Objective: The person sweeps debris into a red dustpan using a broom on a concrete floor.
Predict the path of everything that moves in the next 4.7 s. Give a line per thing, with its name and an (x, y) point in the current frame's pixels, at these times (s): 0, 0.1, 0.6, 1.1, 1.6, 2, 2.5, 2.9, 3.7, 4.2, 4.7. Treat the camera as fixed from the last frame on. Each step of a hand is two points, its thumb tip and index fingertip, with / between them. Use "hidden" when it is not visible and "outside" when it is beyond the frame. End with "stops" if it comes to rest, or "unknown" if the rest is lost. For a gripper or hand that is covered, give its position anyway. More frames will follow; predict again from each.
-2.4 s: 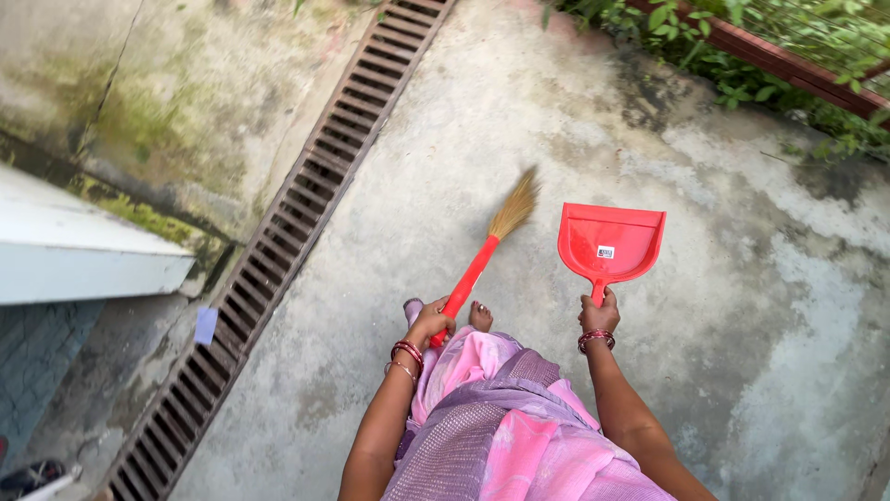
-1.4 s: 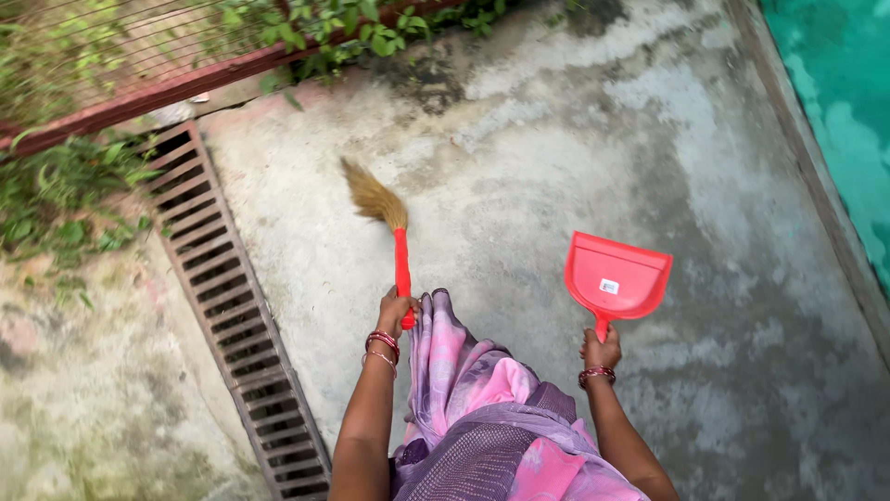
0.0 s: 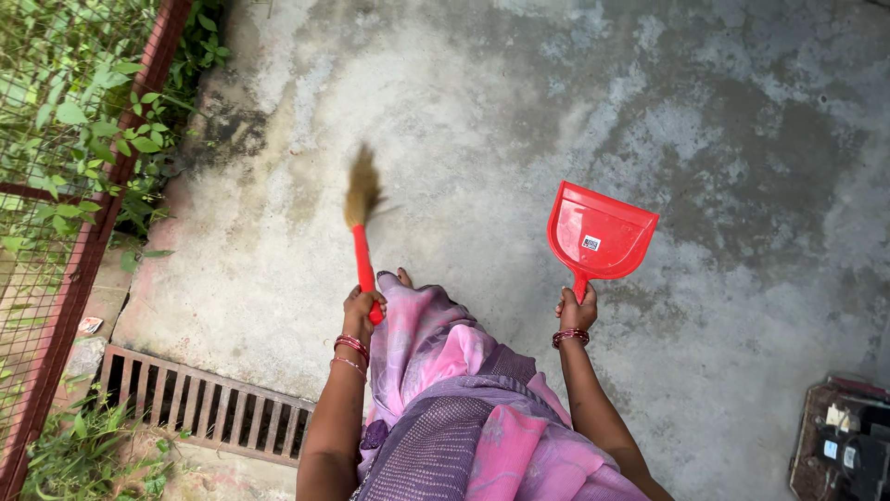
grass broom with red handle: (359, 234) (336, 226) (344, 205) (190, 146) (444, 153) (365, 91) (488, 58) (456, 54) outside outside outside
red plastic dustpan: (598, 234) (589, 226) (490, 171) (495, 161) (549, 150) (596, 128) (610, 98) (626, 105) (572, 6) (628, 48) (697, 70)
left hand: (382, 295)/(376, 284) (374, 289)/(356, 272) (336, 282)/(332, 262) (248, 212)/(237, 199) (394, 217)/(403, 198) (366, 151)/(354, 142) (443, 132)/(445, 117) (428, 98)/(432, 98) (389, 36)/(390, 16) (412, 5)/(413, 4) outside
right hand: (565, 285)/(579, 277) (557, 282)/(571, 273) (469, 230)/(484, 220) (462, 221)/(479, 214) (502, 200)/(518, 197) (546, 174)/(560, 173) (559, 143)/(575, 143) (566, 136)/(583, 140) (518, 53)/(534, 56) (565, 70)/(582, 80) (630, 78)/(643, 91)

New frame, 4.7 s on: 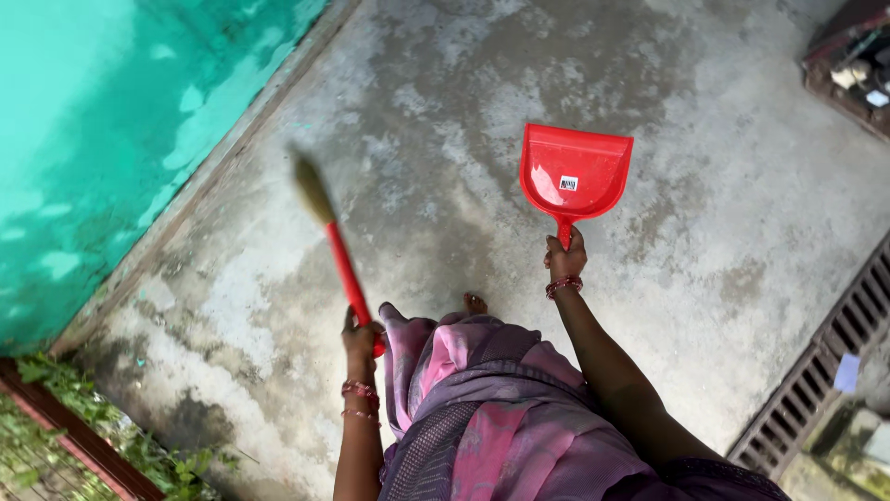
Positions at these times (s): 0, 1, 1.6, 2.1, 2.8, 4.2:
grass broom with red handle: (335, 239) (439, 114) (536, 235) (543, 144) (617, 295) (664, 433)
red plastic dustpan: (573, 174) (612, 228) (609, 229) (629, 258) (664, 363) outside
left hand: (375, 327)/(352, 306) (432, 181)/(428, 167) (477, 241)/(498, 234) (494, 203)/(502, 189) (557, 290)/(565, 286) (585, 369)/(607, 381)
right hand: (551, 236)/(564, 224) (556, 264)/(575, 266) (542, 261)/(562, 269) (563, 279)/(578, 287) (600, 355)/(611, 365) (508, 467)/(495, 482)

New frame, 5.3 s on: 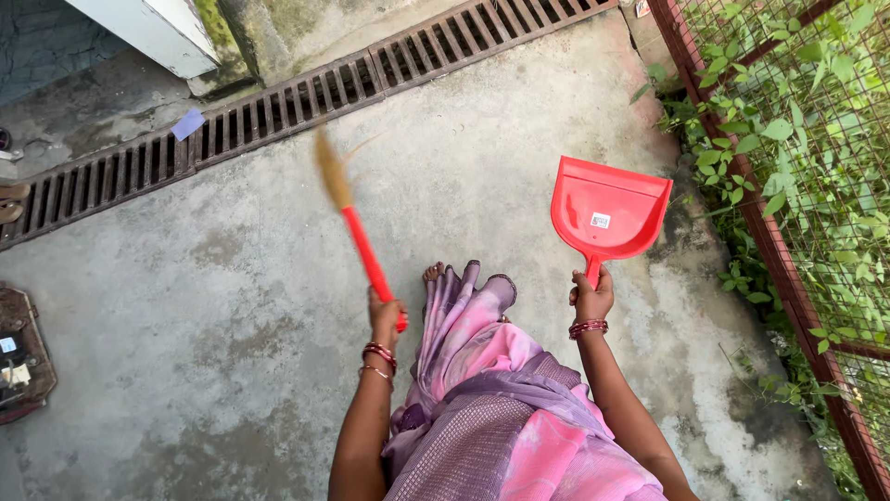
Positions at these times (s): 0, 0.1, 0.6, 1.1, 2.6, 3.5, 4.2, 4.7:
grass broom with red handle: (352, 223) (310, 236) (407, 172) (456, 124) (597, 87) (565, 89) (530, 155) (517, 156)
red plastic dustpan: (608, 212) (610, 211) (597, 176) (655, 194) (766, 183) (693, 131) (561, 126) (526, 199)
left hand: (402, 306)/(383, 282) (372, 294)/(352, 281) (419, 236)/(419, 226) (433, 225)/(430, 190) (564, 142)/(563, 126) (536, 157)/(536, 141) (537, 173)/(540, 185) (541, 225)/(554, 243)
right hand: (577, 272)/(590, 261) (577, 269)/(591, 260) (560, 236)/(576, 229) (602, 236)/(617, 236) (709, 206)/(724, 214) (661, 177)/(672, 176) (561, 170)/(556, 168) (534, 248)/(542, 232)

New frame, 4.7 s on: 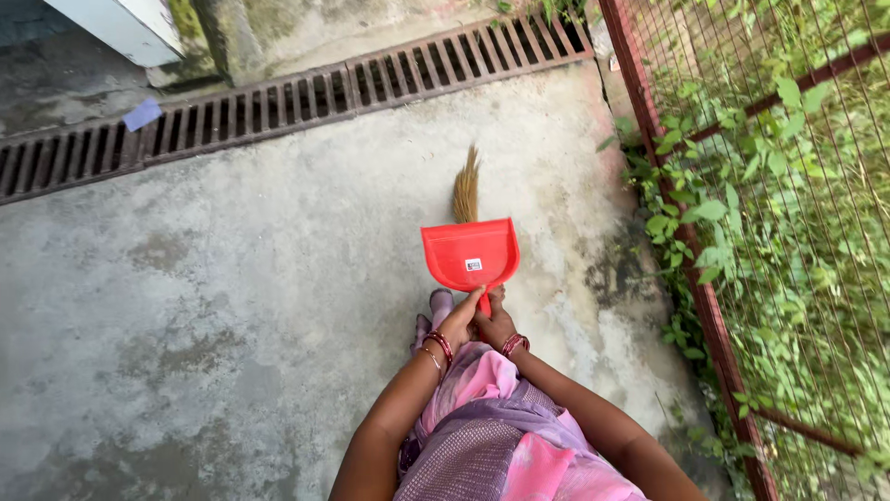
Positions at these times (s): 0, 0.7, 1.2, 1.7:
grass broom with red handle: (467, 212) (478, 272) (580, 274) (451, 347)
red plastic dustpan: (471, 256) (440, 314) (387, 350) (375, 427)
left hand: (483, 285)/(496, 301) (471, 334)/(478, 338) (435, 361)/(433, 366) (428, 420)/(430, 424)
right hand: (474, 309)/(485, 290) (474, 334)/(472, 336) (568, 363)/(588, 335) (557, 390)/(530, 363)

